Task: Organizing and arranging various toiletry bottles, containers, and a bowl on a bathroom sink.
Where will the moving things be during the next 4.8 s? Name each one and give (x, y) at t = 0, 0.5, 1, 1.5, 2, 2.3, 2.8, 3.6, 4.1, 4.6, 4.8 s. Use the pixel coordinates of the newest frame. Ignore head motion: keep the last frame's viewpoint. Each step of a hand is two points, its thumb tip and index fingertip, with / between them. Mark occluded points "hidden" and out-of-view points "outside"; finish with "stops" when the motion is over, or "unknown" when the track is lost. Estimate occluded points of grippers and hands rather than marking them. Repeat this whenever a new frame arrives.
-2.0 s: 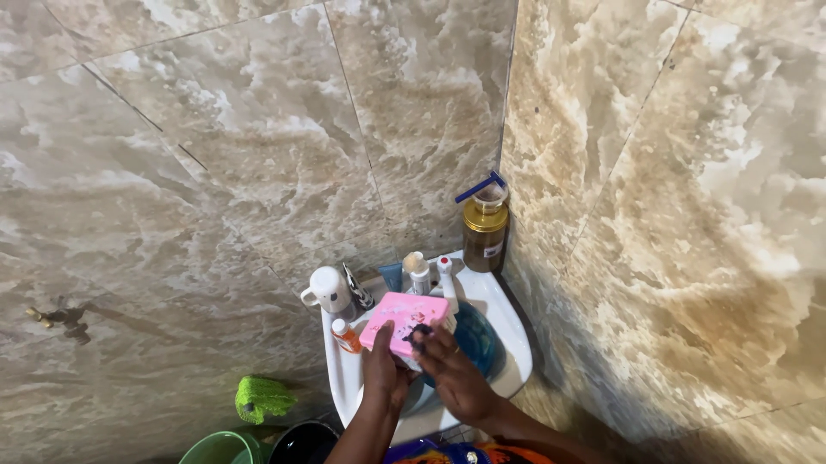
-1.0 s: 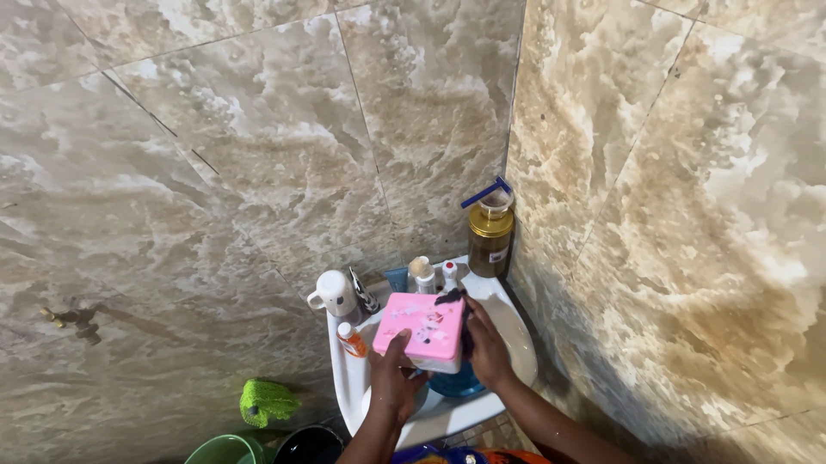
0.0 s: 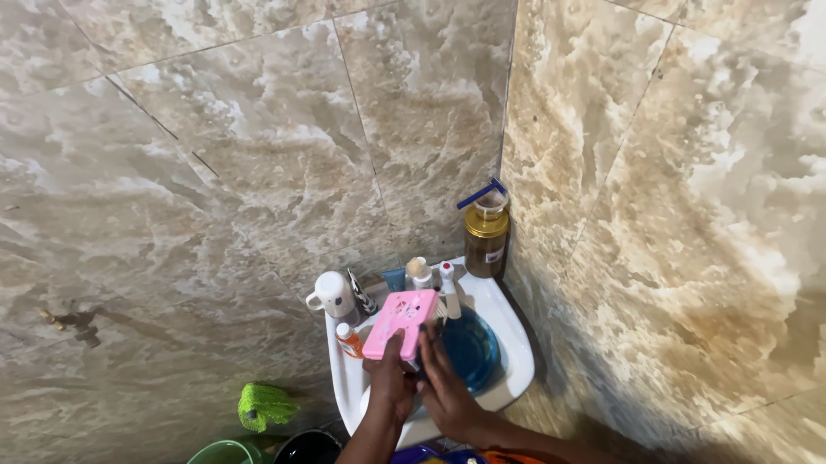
white box with pink lid: (401, 325) (420, 331) (424, 329) (426, 332) (436, 349) (437, 353) (444, 359) (414, 376) (393, 367) (384, 388) (381, 388)
dark scrubbing cloth: (430, 335) (460, 314) (468, 337) (470, 344) hidden hidden hidden (448, 340) (421, 409) (426, 399) (426, 399)
left hand: (397, 334)/(392, 331) (414, 340)/(419, 333) (407, 339)/(424, 335) (398, 341)/(405, 328) (398, 344)/(419, 341) (402, 346)/(406, 336) (412, 357)/(419, 346) (386, 374)/(391, 363) (371, 377)/(368, 358) (368, 400)/(348, 388) (365, 396)/(343, 389)
right hand: (422, 380)/(427, 331) (467, 308)/(461, 290) (469, 312)/(450, 305) (478, 318)/(461, 309) (465, 321)/(440, 312) (444, 341)/(423, 334) (442, 366)/(432, 381) (454, 349)/(445, 337) (430, 418)/(429, 405) (471, 339)/(470, 344) (466, 339)/(461, 342)

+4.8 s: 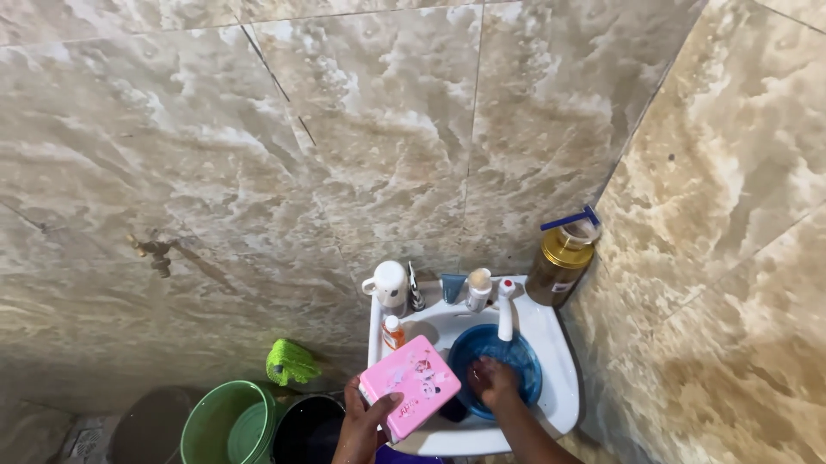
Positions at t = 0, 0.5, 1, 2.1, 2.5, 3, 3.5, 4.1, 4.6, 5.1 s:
white box with pink lid: (410, 387) (443, 391) (472, 356) (432, 374) (437, 384) (467, 345) (466, 340) (427, 356) (457, 366) (482, 352)
left hand: (395, 392)/(371, 374) (438, 378)/(421, 352) (436, 360)/(420, 344) (414, 380)/(389, 352) (417, 384)/(394, 358) (447, 338)/(438, 313) (443, 332)/(432, 319) (398, 351)/(394, 328) (432, 350)/(428, 326) (459, 334)/(448, 302)
right hand: (498, 354)/(491, 356) (441, 315)/(434, 319) (434, 368)/(430, 339) (506, 353)/(503, 355) (476, 316)/(469, 319) (472, 335)/(459, 332) (519, 349)/(515, 346) (483, 351)/(476, 355) (473, 300)/(462, 301) (486, 329)/(490, 317)

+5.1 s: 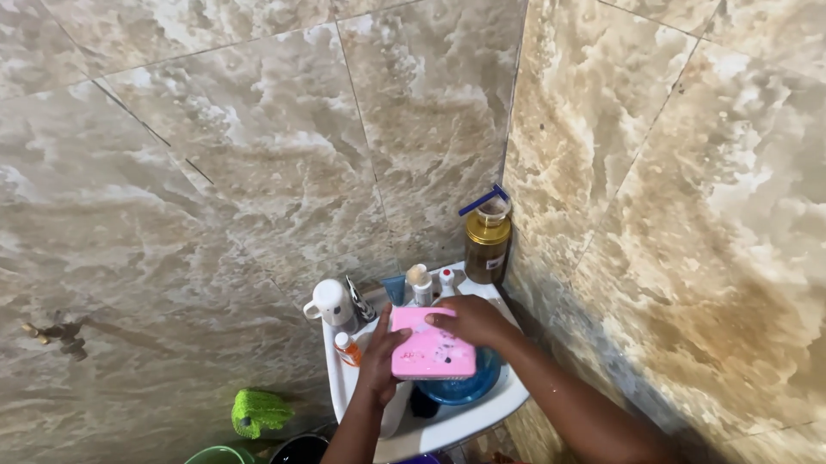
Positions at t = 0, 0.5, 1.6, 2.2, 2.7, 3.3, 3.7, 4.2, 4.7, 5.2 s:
white box with pink lid: (432, 343) (414, 343) (389, 371) (382, 382) (426, 360) (418, 359) (415, 359) (404, 378) (398, 395) (419, 386)
left hand: (404, 333)/(390, 308) (366, 344)/(388, 339) (374, 368)/(384, 366) (359, 370)/(366, 371) (405, 343)/(393, 331) (401, 342)/(402, 335) (385, 356)/(385, 347) (390, 388)/(387, 372) (382, 404)/(378, 380) (409, 390)/(397, 352)
right hand: (430, 321)/(433, 310) (441, 334)/(433, 330) (446, 348)/(438, 356) (436, 323)/(432, 327) (389, 334)/(380, 334) (414, 334)/(407, 309) (425, 333)/(422, 329) (455, 347)/(449, 350) (409, 310)/(400, 315) (379, 364)/(367, 358)

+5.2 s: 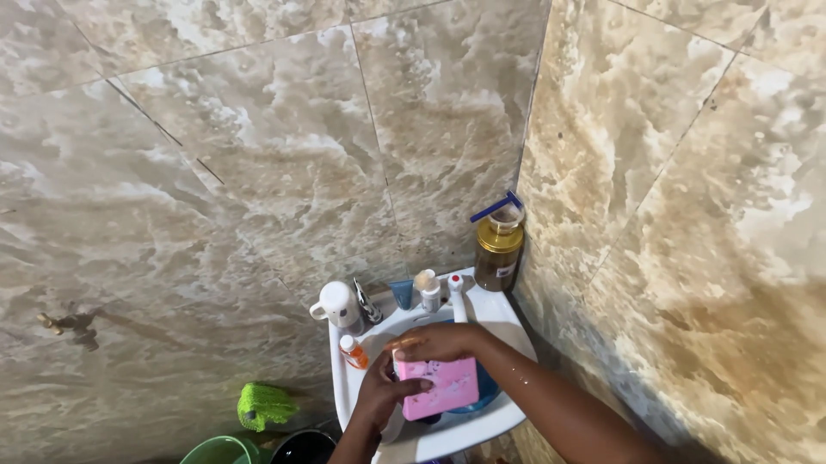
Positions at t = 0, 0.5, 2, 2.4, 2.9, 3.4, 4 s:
white box with pink lid: (436, 383) (420, 372) (433, 331) (433, 333) (426, 308) stops
left hand: (426, 387)/(415, 347) (405, 381)/(395, 354) (411, 324)/(393, 300) (408, 328)/(404, 302) (402, 336)/(393, 306) (401, 340)/(377, 296) (396, 348)/(372, 298)
right hand: (397, 360)/(384, 352) (435, 331)/(433, 343) (445, 303)/(445, 288) (451, 325)/(455, 293) (448, 316)/(459, 275) (452, 325)/(467, 286) (449, 337)/(467, 297)

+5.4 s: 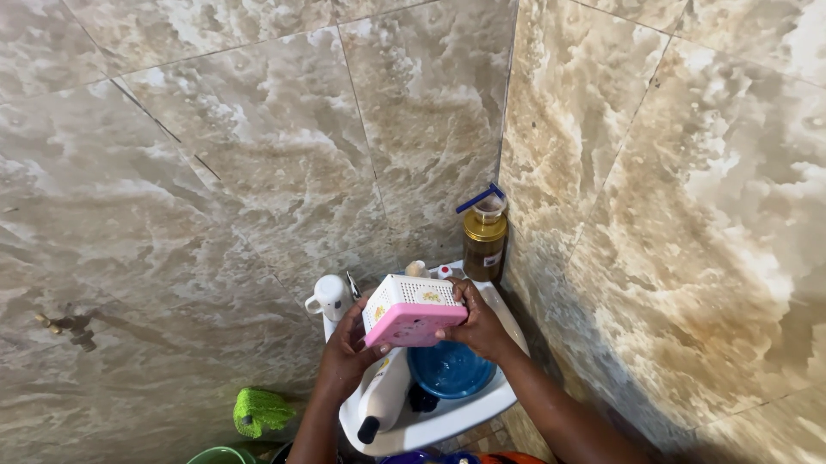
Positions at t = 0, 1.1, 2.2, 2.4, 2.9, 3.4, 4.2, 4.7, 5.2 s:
white box with pink lid: (414, 312) (475, 343) (508, 295) stops
left hand: (388, 349)/(366, 299) (443, 338)/(442, 333) (490, 313)/(472, 298) (483, 307)/(460, 293) (446, 349)/(441, 347) (386, 411)/(378, 399) (383, 402)/(374, 388) stops
right hand: (438, 336)/(454, 299) (487, 367)/(484, 360) (513, 329)/(531, 329) (513, 335)/(533, 335) (487, 382)/(484, 387) (451, 394)/(446, 397) (455, 286)/(448, 273) (452, 274)/(441, 271) (450, 272)/(448, 270)

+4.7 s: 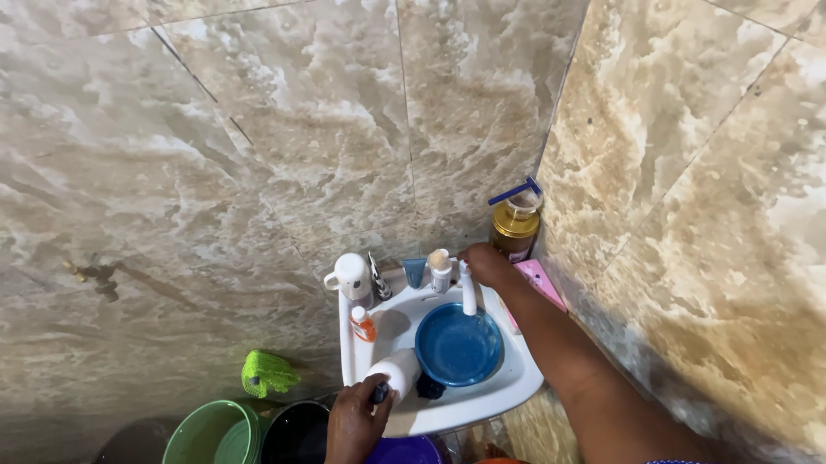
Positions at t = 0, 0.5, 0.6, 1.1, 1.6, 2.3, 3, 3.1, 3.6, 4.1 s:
dark scrubbing cloth: (430, 387) (430, 387) (430, 387) (430, 387) (430, 387) (426, 383) (422, 380) (423, 378) (446, 370) (394, 339)
white bottle with black cap: (395, 375) (396, 375) (397, 374) (400, 375) (400, 373) (400, 367) (379, 381) (373, 380) (380, 380) (404, 356)
left hand: (393, 395)/(386, 376) (399, 397)/(388, 377) (399, 396)/(389, 379) (399, 394)/(390, 372) (399, 379)/(392, 365) (406, 364)/(390, 348) (352, 383)/(342, 370) (336, 385)/(329, 374) (326, 380)/(325, 371) (352, 356)/(356, 349)
right hand: (470, 263)/(458, 259) (468, 262)/(465, 258) (467, 263)/(465, 258) (464, 261)/(469, 263) (463, 261)/(470, 260) (414, 407)/(410, 398) (395, 414)/(417, 395) (404, 415)/(422, 399) (443, 354)/(441, 345) (392, 346)/(388, 332)

